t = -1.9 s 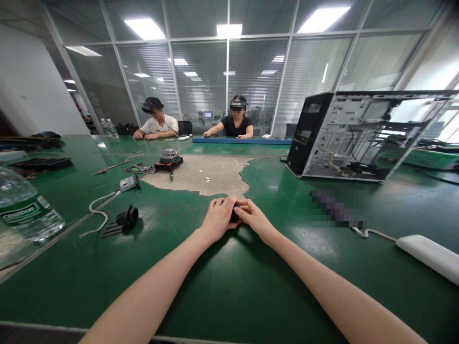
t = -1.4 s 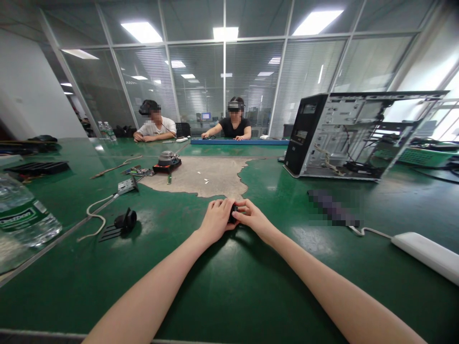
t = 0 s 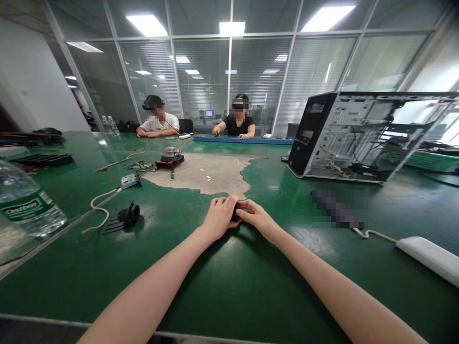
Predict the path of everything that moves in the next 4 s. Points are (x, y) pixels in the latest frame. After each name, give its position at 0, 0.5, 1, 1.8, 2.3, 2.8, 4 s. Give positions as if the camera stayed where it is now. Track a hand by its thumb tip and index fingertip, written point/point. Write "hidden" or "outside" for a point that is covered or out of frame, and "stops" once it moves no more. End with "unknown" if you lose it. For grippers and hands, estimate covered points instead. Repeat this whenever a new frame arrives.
left hand: (238, 220)/(240, 202) (239, 221)/(241, 200) (242, 225)/(235, 196) (244, 225)/(237, 206) (245, 226)/(239, 208) (243, 227)/(238, 208) (242, 230)/(242, 207)

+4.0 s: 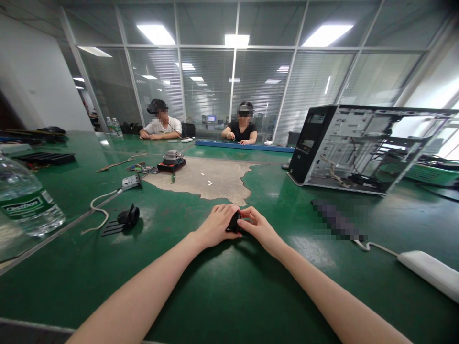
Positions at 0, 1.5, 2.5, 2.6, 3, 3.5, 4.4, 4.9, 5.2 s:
left hand: (242, 237)/(242, 214) (243, 240)/(241, 210) (233, 227)/(237, 213) (233, 227)/(237, 212) (238, 224)/(237, 210) (247, 236)/(236, 207) (248, 231)/(237, 214) (246, 234)/(237, 215) (245, 237)/(237, 215)
right hand: (240, 221)/(240, 216) (239, 220)/(240, 215) (238, 221)/(238, 214) (239, 221)/(238, 214) (243, 216)/(240, 213) (244, 213)/(241, 212) (245, 220)/(243, 211) (246, 221)/(245, 213) (247, 214)/(245, 217)

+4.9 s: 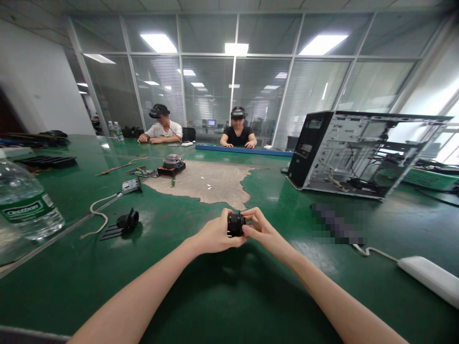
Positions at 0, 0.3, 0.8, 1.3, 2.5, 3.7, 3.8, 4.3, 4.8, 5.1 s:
black cylindrical plastic housing: (235, 225) (235, 227) (236, 225) (236, 226) (233, 222) (232, 221) (232, 221) (230, 216) (234, 224) (234, 224)
small black plastic ring cap: (243, 224) (244, 227) (244, 226) (244, 225) (242, 221) (241, 219) (241, 219) (253, 217) (243, 222) (242, 223)
left hand: (245, 239)/(236, 219) (244, 242)/(236, 219) (245, 241)/(237, 218) (245, 241)/(236, 218) (244, 237)/(235, 217) (244, 233)/(236, 216) (245, 234)/(237, 217) (240, 225)/(232, 213) (244, 238)/(236, 214) (243, 237)/(235, 213)
right hand: (245, 225)/(244, 217) (246, 219)/(244, 221) (246, 218)/(244, 219) (245, 219)/(245, 219) (243, 221)/(240, 213) (242, 224)/(238, 211) (242, 224)/(239, 214) (253, 211)/(255, 207) (243, 220)/(241, 214) (245, 220)/(242, 216)

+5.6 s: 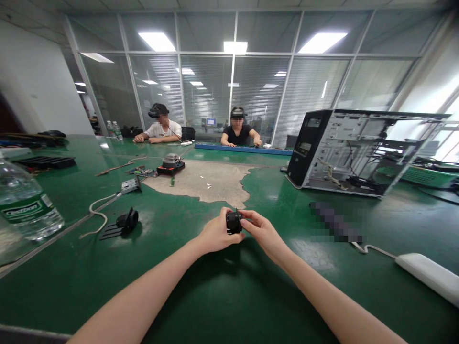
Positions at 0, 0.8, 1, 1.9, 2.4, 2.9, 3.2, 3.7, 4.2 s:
left hand: (243, 235)/(234, 215) (239, 236)/(233, 213) (239, 235)/(233, 212) (242, 234)/(235, 213) (243, 236)/(236, 214) (236, 233)/(234, 207) (236, 233)/(234, 203) (234, 234)/(241, 209) (234, 235)/(241, 213)

